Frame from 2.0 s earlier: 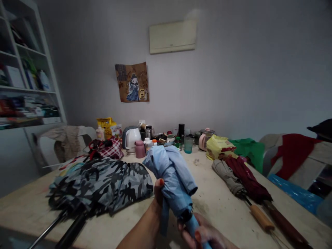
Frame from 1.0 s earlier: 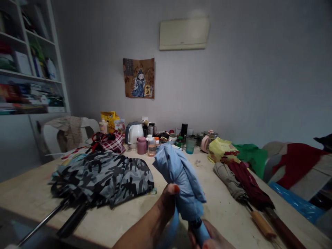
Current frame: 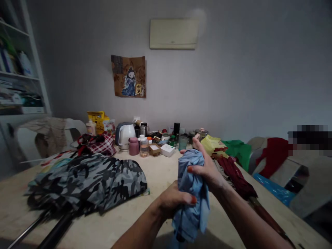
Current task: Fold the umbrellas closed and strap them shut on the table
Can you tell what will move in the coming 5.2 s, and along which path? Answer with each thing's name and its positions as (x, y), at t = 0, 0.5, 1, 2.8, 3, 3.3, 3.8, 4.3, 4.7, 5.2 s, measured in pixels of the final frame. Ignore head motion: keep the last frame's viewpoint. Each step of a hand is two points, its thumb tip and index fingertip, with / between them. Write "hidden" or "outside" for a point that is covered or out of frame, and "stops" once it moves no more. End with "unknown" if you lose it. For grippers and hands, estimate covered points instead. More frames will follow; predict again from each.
light blue folding umbrella: (190, 194) (186, 189) (181, 186) (198, 182) (201, 181) (192, 176) (191, 176) (190, 170) (188, 168) (183, 171)
left hand: (196, 204)/(201, 191) (188, 193)/(195, 191) (183, 182)/(186, 183) (184, 159)/(190, 157) (199, 188)/(205, 184) (196, 189)/(194, 182) (199, 190)/(194, 187) (197, 193)/(193, 189) (197, 186)/(191, 180) (193, 184)/(190, 173)
right hand: (189, 167)/(193, 138) (192, 161)/(187, 152) (195, 185)/(194, 188) (194, 165)/(191, 156) (198, 167)/(192, 159) (193, 151)/(196, 145) (190, 150)/(192, 146) (189, 156)/(189, 152) (181, 156)/(185, 153) (177, 163)/(179, 161)

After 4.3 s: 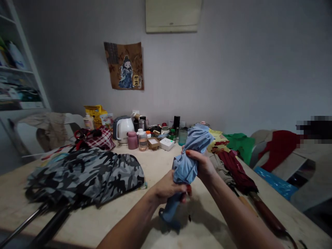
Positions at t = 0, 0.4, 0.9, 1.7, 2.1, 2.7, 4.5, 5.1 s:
light blue folding umbrella: (187, 166) (185, 163) (179, 167) (180, 167) (183, 172) (165, 159) (175, 169) (173, 168)
left hand: (193, 190)/(189, 185) (193, 183)/(188, 176) (189, 181)/(187, 169) (179, 184)/(181, 189) (180, 189)/(183, 193) (170, 166)/(170, 169) (168, 192)/(190, 187) (165, 190)/(188, 187)
right hand: (185, 152)/(186, 147) (177, 151)/(182, 148) (172, 159)/(176, 156) (172, 177)/(165, 169) unknown

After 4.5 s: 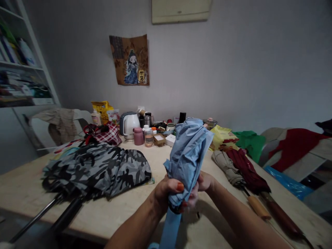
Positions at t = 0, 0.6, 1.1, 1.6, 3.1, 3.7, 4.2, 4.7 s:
light blue folding umbrella: (185, 166) (185, 165) (179, 163) (165, 155) (182, 162) (243, 167) (261, 175) (282, 185)
left hand: (180, 189)/(202, 185) (177, 187)/(201, 185) (186, 178)/(185, 175) (174, 163)/(168, 152) (191, 169)/(184, 161) (201, 183)/(198, 172) (193, 175)/(193, 170) (119, 179)/(117, 169)

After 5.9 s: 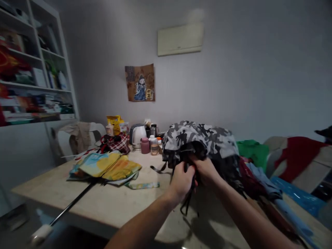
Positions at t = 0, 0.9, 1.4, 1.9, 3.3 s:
grey camouflage umbrella: (201, 147) (147, 118) (177, 103) (188, 84) (184, 102)
left hand: (197, 166)/(194, 168) (182, 132)/(178, 139) (192, 132)/(191, 135) (190, 122)/(193, 125) (191, 117)/(191, 124)
right hand: (187, 153)/(188, 155) (177, 150)/(178, 156) (186, 146)/(184, 142) (186, 144)/(184, 148) (187, 138)/(186, 144)

